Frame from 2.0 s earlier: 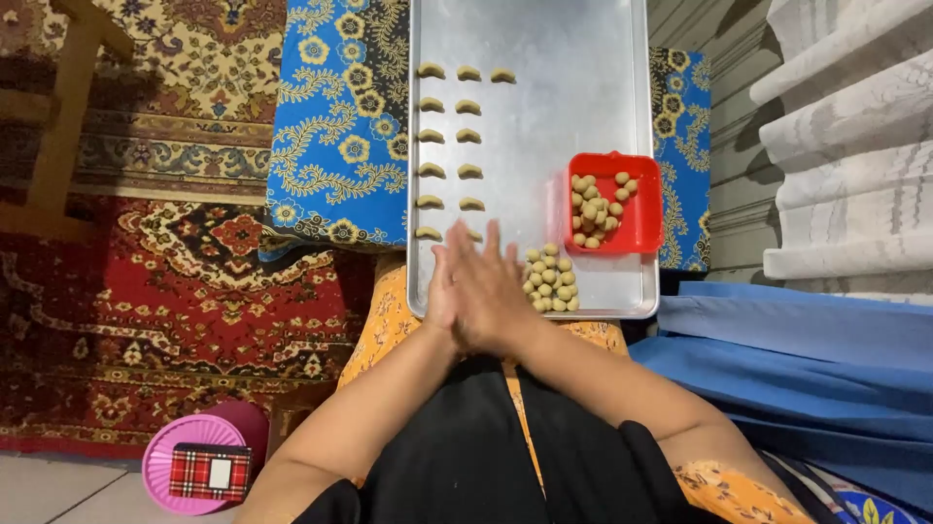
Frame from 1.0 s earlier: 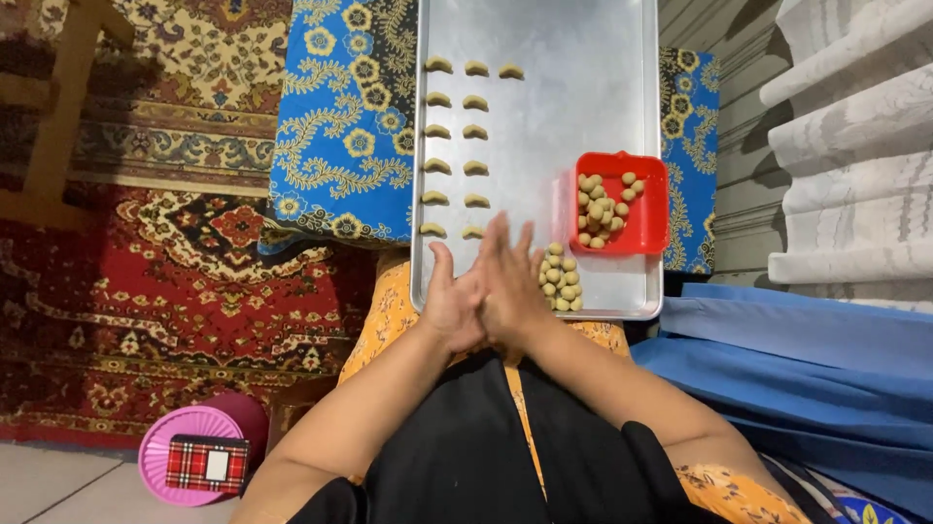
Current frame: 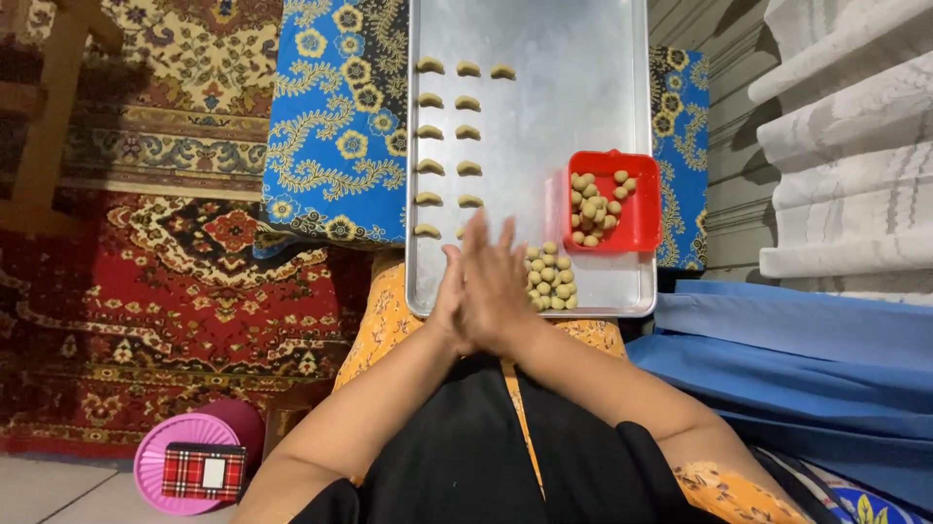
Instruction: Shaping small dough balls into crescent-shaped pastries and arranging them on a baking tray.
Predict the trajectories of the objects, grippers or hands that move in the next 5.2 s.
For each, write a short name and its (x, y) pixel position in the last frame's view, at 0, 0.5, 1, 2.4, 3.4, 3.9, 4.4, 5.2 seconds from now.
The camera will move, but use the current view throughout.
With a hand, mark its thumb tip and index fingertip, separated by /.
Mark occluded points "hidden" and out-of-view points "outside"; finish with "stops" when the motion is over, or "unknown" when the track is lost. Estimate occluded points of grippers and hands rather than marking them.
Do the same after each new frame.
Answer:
left hand: (438, 229)/(499, 216) (424, 231)/(502, 231) (414, 241)/(498, 244) (432, 228)/(514, 227) (428, 234)/(506, 208) (431, 236)/(515, 191) (425, 236)/(490, 219) (426, 242)/(497, 217)
right hand: (437, 300)/(468, 221) (435, 307)/(456, 224) (454, 298)/(477, 226) (436, 298)/(477, 213) (464, 321)/(497, 215) (471, 296)/(506, 200) (449, 364)/(466, 245) (447, 333)/(475, 229)

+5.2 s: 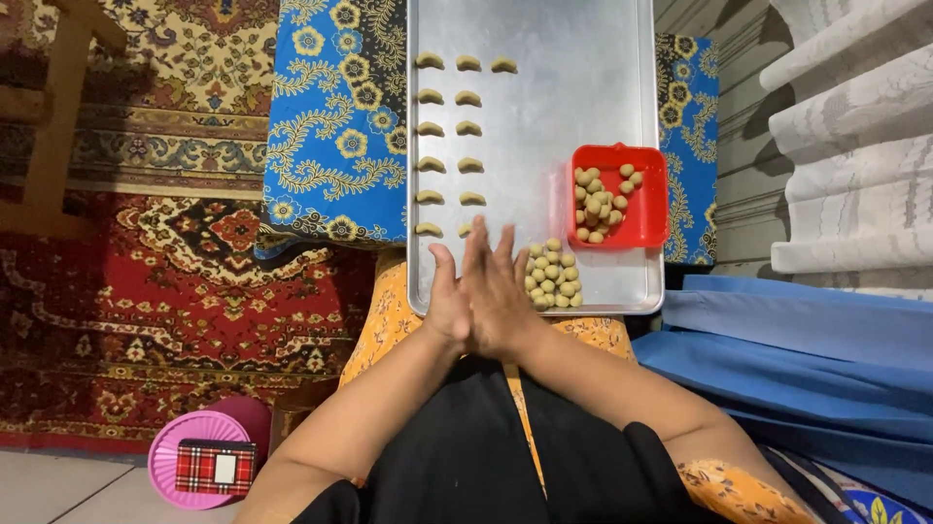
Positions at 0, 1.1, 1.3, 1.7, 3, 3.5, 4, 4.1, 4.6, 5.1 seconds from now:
small pale dough piece: hidden (477, 286) (483, 285) (484, 293) (509, 102) stops
small pale dough piece: hidden hidden hidden hidden (512, 275) (512, 275) (512, 275) (512, 275) (502, 289) (456, 273)
left hand: (421, 244)/(493, 216) (414, 240)/(494, 236) (422, 240)/(488, 230) (469, 231)/(482, 230) (475, 218)/(475, 213) (473, 223)/(476, 216) (477, 222)/(477, 215) (475, 222)/(477, 215) (456, 238)/(467, 234) (434, 226)/(482, 227)
right hand: (444, 334)/(471, 229) (488, 273)/(511, 219) (477, 303)/(482, 274) (488, 297)/(481, 282) (507, 118)/(511, 105) (505, 119)/(507, 102) (504, 140)/(532, 92) (505, 165)/(521, 131) (505, 298)/(507, 288) (441, 251)/(451, 205)

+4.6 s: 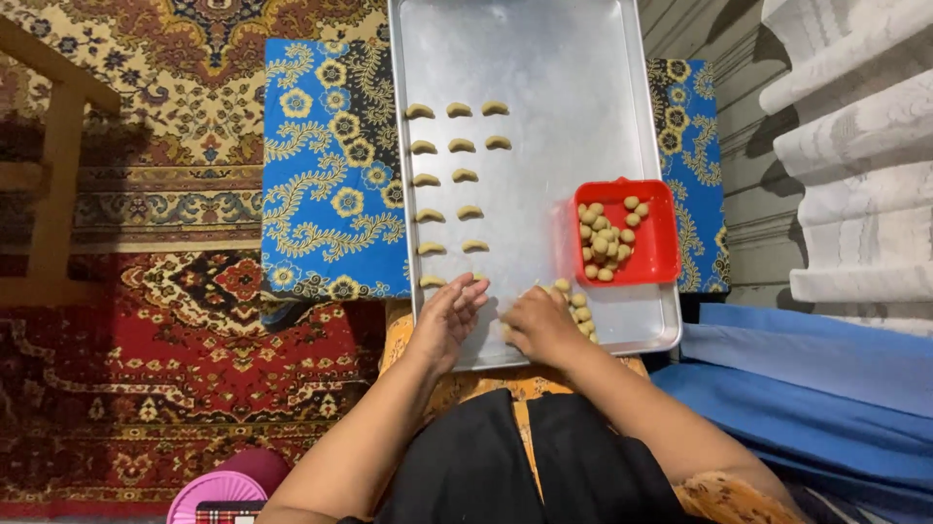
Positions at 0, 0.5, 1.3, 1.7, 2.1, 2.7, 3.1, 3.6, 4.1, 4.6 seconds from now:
small pale dough piece: (506, 330) (456, 323) hidden hidden hidden hidden (473, 345) hidden hidden hidden
left hand: (456, 282)/(468, 274) (434, 272)/(482, 271) (422, 284)/(501, 286) (439, 272)/(485, 270) (441, 273)/(499, 277) (443, 286)/(511, 295) (422, 281)/(504, 285) (432, 271)/(497, 268) (404, 280)/(482, 262) (419, 286)/(511, 279)
right hand: (509, 337)/(510, 326) (440, 309)/(448, 260) (445, 308)/(464, 236) (454, 327)/(471, 254) (417, 387)/(444, 287) (448, 322)/(490, 246) (468, 315)/(483, 233) (440, 348)/(471, 265) (429, 393)/(461, 277) (455, 335)/(500, 249)

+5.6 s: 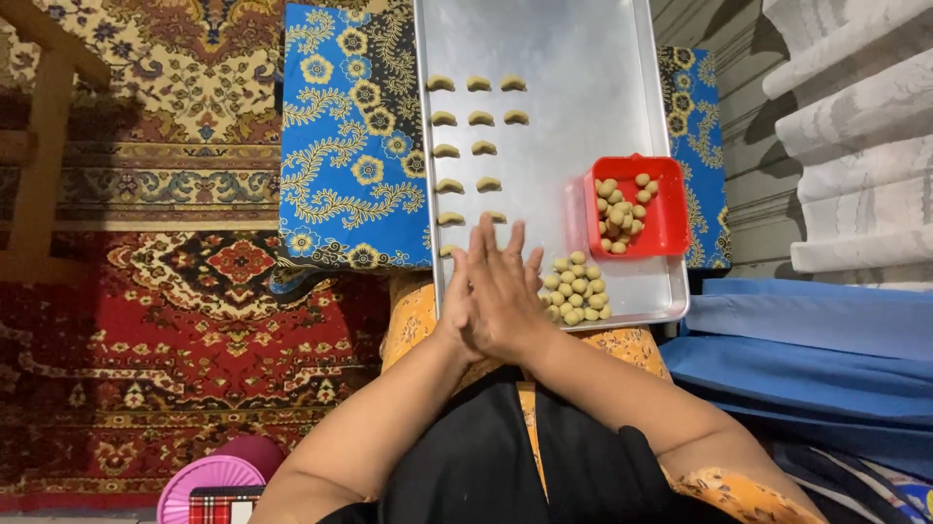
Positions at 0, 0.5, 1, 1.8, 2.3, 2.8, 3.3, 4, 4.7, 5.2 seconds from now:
left hand: (445, 225)/(519, 234) (446, 245)/(503, 246) (437, 247)/(516, 247) (430, 240)/(512, 239) (449, 234)/(529, 234) (444, 264)/(510, 268) (445, 235)/(497, 228) (448, 258)/(518, 267) (432, 229)/(521, 220) (432, 262)/(511, 264)
right hand: (444, 318)/(473, 227) (436, 371)/(447, 262) (454, 327)/(488, 238) (458, 314)/(489, 235) (482, 275)/(521, 212) (451, 291)/(495, 213) (440, 348)/(458, 252) (464, 293)/(509, 205) (466, 299)/(506, 220) (469, 291)/(482, 210)

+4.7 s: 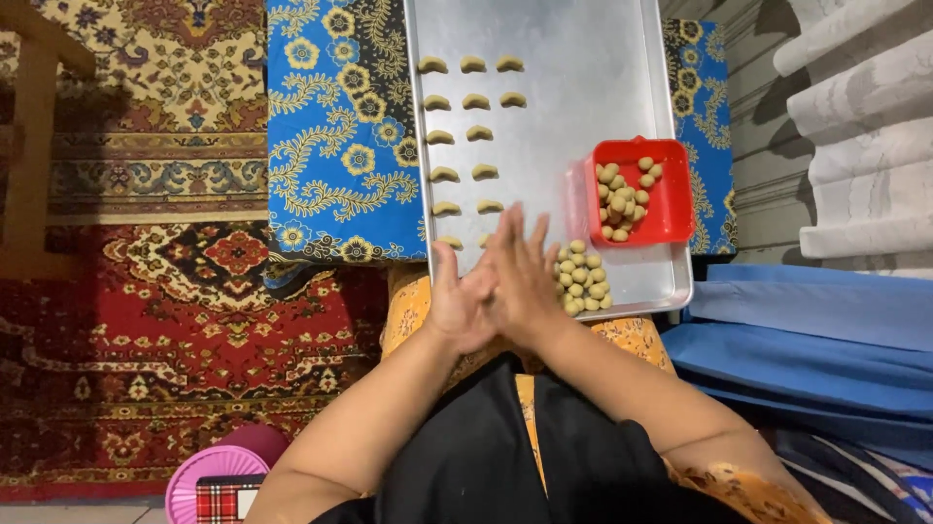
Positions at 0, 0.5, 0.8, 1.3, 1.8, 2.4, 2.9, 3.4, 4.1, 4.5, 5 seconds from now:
left hand: (426, 222)/(519, 210) (429, 255)/(510, 255) (434, 234)/(518, 233) (437, 251)/(523, 253) (429, 225)/(505, 224) (432, 232)/(522, 232) (438, 252)/(510, 258) (423, 243)/(505, 241) (442, 227)/(497, 200) (423, 235)/(481, 214) (424, 241)/(507, 192)
right hand: (465, 292)/(503, 210) (467, 284)/(479, 200) (468, 266)/(502, 193) (450, 282)/(488, 194) (440, 336)/(456, 241) (476, 276)/(502, 209) (462, 271)/(489, 203) (450, 355)/(452, 253) (439, 304)/(473, 212) (451, 364)/(470, 241) (453, 261)/(514, 195)

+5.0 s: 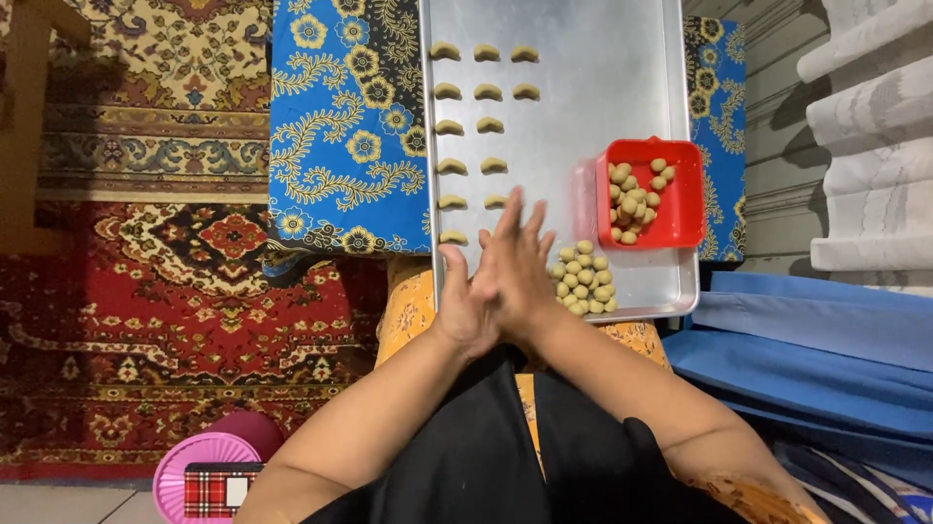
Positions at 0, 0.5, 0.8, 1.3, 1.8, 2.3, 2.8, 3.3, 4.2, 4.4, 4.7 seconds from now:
small pale dough piece: hidden hidden hidden (495, 290) (504, 287) (522, 216) (534, 163) (525, 123) stops
left hand: (430, 238)/(518, 190) (431, 229)/(525, 189) (436, 252)/(501, 229) (436, 239)/(516, 242) (460, 231)/(486, 226) (494, 256)/(493, 240) (489, 243)/(479, 242) (486, 249)/(485, 247) (489, 250)/(490, 252) (491, 252)/(491, 253) (484, 245)/(483, 242)
right hand: (457, 259)/(522, 193) (459, 260)/(526, 194) (494, 267)/(532, 188) (524, 274)/(509, 196) (500, 294)/(497, 278) (505, 290)/(502, 295) (530, 172)/(535, 168) (523, 138)/(525, 124) (523, 146)/(531, 115) (537, 177)/(549, 133) (545, 244)/(545, 235)

